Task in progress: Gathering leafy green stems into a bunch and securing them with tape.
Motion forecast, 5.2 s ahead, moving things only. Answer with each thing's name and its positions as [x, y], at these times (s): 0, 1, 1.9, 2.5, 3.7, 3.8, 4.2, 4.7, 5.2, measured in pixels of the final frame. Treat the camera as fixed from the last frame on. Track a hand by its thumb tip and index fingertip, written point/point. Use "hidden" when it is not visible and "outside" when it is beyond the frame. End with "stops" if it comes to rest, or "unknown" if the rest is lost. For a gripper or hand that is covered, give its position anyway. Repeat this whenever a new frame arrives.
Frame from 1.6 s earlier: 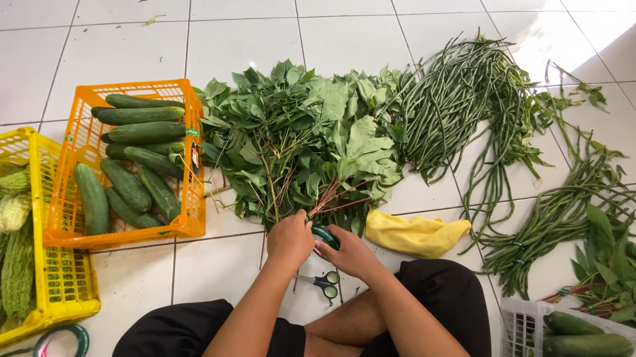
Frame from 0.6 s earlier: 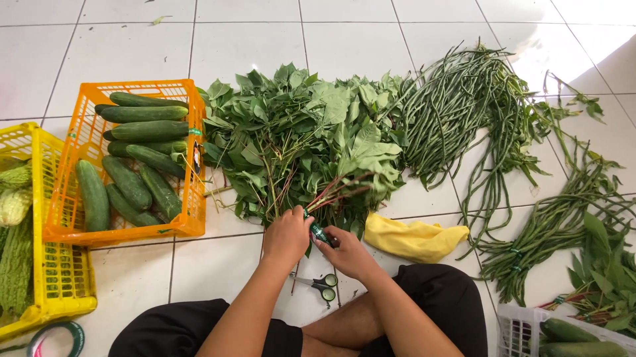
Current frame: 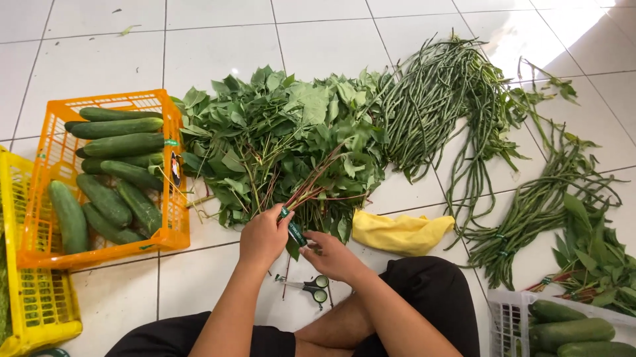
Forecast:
bunch of red-stemmed leafy greens: [326, 169] [327, 165] [324, 172] [355, 199] [343, 188] [338, 182] [314, 154] [320, 154] [327, 160]
roll of green tape: [296, 234] [295, 230] [292, 234] [302, 254] [295, 249] [295, 245] [284, 223] [294, 229] [298, 233]
black and green scissors: [310, 287] [314, 277] [350, 245] [336, 236] [328, 232] [332, 239] [313, 275] [287, 290] [287, 290]
left hand: [288, 216]/[286, 215] [285, 215]/[282, 203] [292, 210]/[288, 203] [304, 226]/[305, 222] [297, 219]/[300, 217] [296, 212]/[300, 212] [277, 194]/[281, 194] [287, 199]/[294, 201] [294, 205]/[297, 201]
right hand: [305, 251]/[305, 235] [330, 277]/[327, 276] [350, 259]/[355, 237] [345, 249]/[336, 230] [344, 241]/[334, 229] [346, 245]/[338, 234] [321, 273]/[318, 265] [302, 224]/[303, 210] [303, 225]/[303, 218]

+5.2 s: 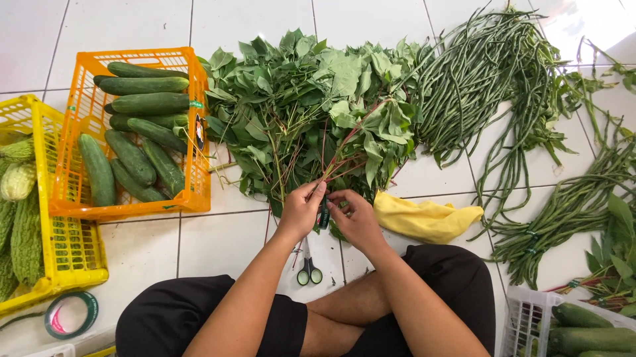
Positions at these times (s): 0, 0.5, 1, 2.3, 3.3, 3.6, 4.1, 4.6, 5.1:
bunch of red-stemmed leafy greens: [362, 142] [354, 137] [335, 127] [344, 136] [348, 151] [344, 152] [313, 112] [305, 121] [307, 116]
roll of green tape: [324, 213] [324, 212] [321, 210] [319, 222] [324, 238] stops
left hand: [323, 184]/[326, 181] [314, 181]/[317, 180] [302, 176]/[310, 178] [310, 181]/[315, 182] [295, 194]/[292, 189] [299, 190]/[292, 184] [319, 177]/[319, 188] [314, 184]/[309, 189] [320, 179]/[315, 182]
right hand: [330, 206]/[330, 198] [330, 203]/[327, 206] [338, 209]/[329, 209] [336, 206]/[334, 222] [330, 218]/[328, 219] [335, 217]/[330, 217] stops

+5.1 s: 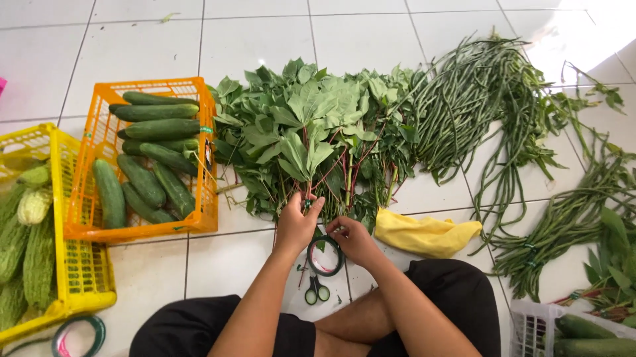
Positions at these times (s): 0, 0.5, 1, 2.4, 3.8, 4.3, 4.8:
bunch of red-stemmed leafy greens: [306, 141] [302, 147] [306, 146] [560, 201] outside outside outside
roll of green tape: [325, 255] [321, 258] [319, 254] [335, 282] [289, 253] [295, 259] [303, 265]
left hand: [321, 200]/[316, 202] [305, 201]/[309, 208] [307, 203]/[310, 212] [344, 277]/[346, 264] [292, 246]/[295, 234] unknown
right hand: [335, 236]/[329, 232] [330, 237]/[327, 227] [332, 233]/[328, 225] [503, 244]/[502, 238] [631, 300]/[625, 301] [608, 299]/[616, 312] [574, 263]/[587, 270]

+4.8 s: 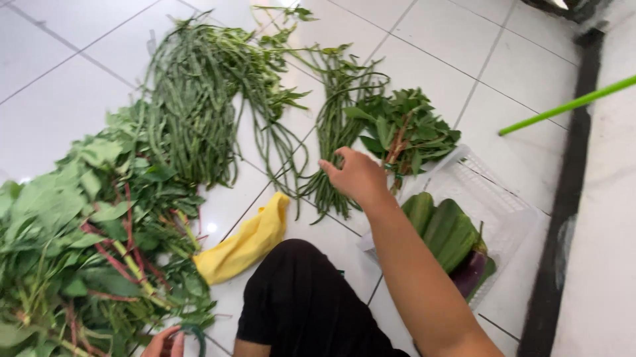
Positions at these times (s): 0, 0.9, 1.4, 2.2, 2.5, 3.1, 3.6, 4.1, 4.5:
roll of green tape: [187, 342] outside outside [159, 345] [162, 345] outside stops
handful of long green beans: hidden hidden hidden hidden hidden [158, 192] [131, 269] [173, 296] [162, 257]
left hand: [182, 337]/[176, 327] outside [162, 341]/[156, 331] [174, 332]/[173, 322] [173, 333]/[174, 323] [149, 327]/[158, 316] [140, 326]/[154, 320] [170, 355]/[180, 356] [162, 330]/[158, 315]
right hand: [321, 164]/[340, 157] [178, 251]/[185, 246] [231, 150]/[233, 145] [227, 149]/[236, 143] [218, 150]/[220, 147] [145, 255]/[149, 255] [148, 355]/[156, 347] [165, 257]/[169, 259] [158, 242]/[157, 246]

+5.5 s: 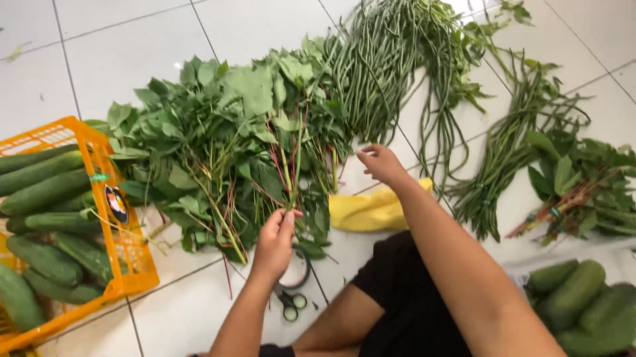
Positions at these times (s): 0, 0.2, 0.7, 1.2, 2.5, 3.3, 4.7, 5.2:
handful of long green beans: [299, 164] [300, 163] [310, 171] [310, 171] [358, 216] [305, 175] [294, 183] [361, 228]
left hand: [290, 217]/[302, 217] [295, 215]/[306, 214] [307, 226]/[318, 228] [305, 224]/[316, 228] [345, 300]/[337, 307] [305, 227]/[312, 237] [295, 224]/[300, 236] [358, 290]/[339, 304]
right hand: [359, 155]/[362, 155] [360, 148]/[365, 142] [362, 136]/[374, 120] [359, 136]/[361, 130] [352, 161]/[342, 156] [356, 124]/[363, 124] [304, 238]/[311, 254] [360, 168]/[352, 162]

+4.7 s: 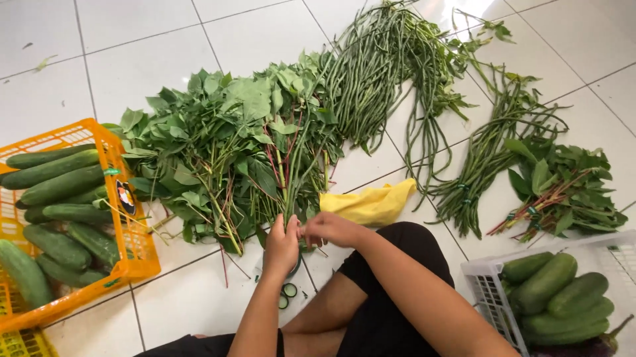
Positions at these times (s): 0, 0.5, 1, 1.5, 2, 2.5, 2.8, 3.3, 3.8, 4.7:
handful of long green beans: [295, 178] [357, 221] [308, 182] [299, 182] [298, 182] [299, 183] [298, 186] [303, 182] [291, 203] [226, 161]
left hand: [295, 218]/[300, 229] [353, 279]/[335, 292] [310, 232]/[319, 238] [299, 226]/[310, 229] [303, 228]/[312, 231] [302, 227]/[312, 230] [300, 227]/[309, 229] [306, 217]/[298, 232] [291, 243]/[288, 255] [225, 242]/[230, 257]
right hand: [303, 229]/[309, 245] [357, 165]/[349, 160] [364, 150]/[371, 149] [374, 168]/[385, 176] [389, 169]/[397, 170] [366, 159]/[371, 162] [356, 159]/[357, 177] [303, 251]/[306, 254] [298, 195]/[286, 216] [247, 100]/[272, 94]

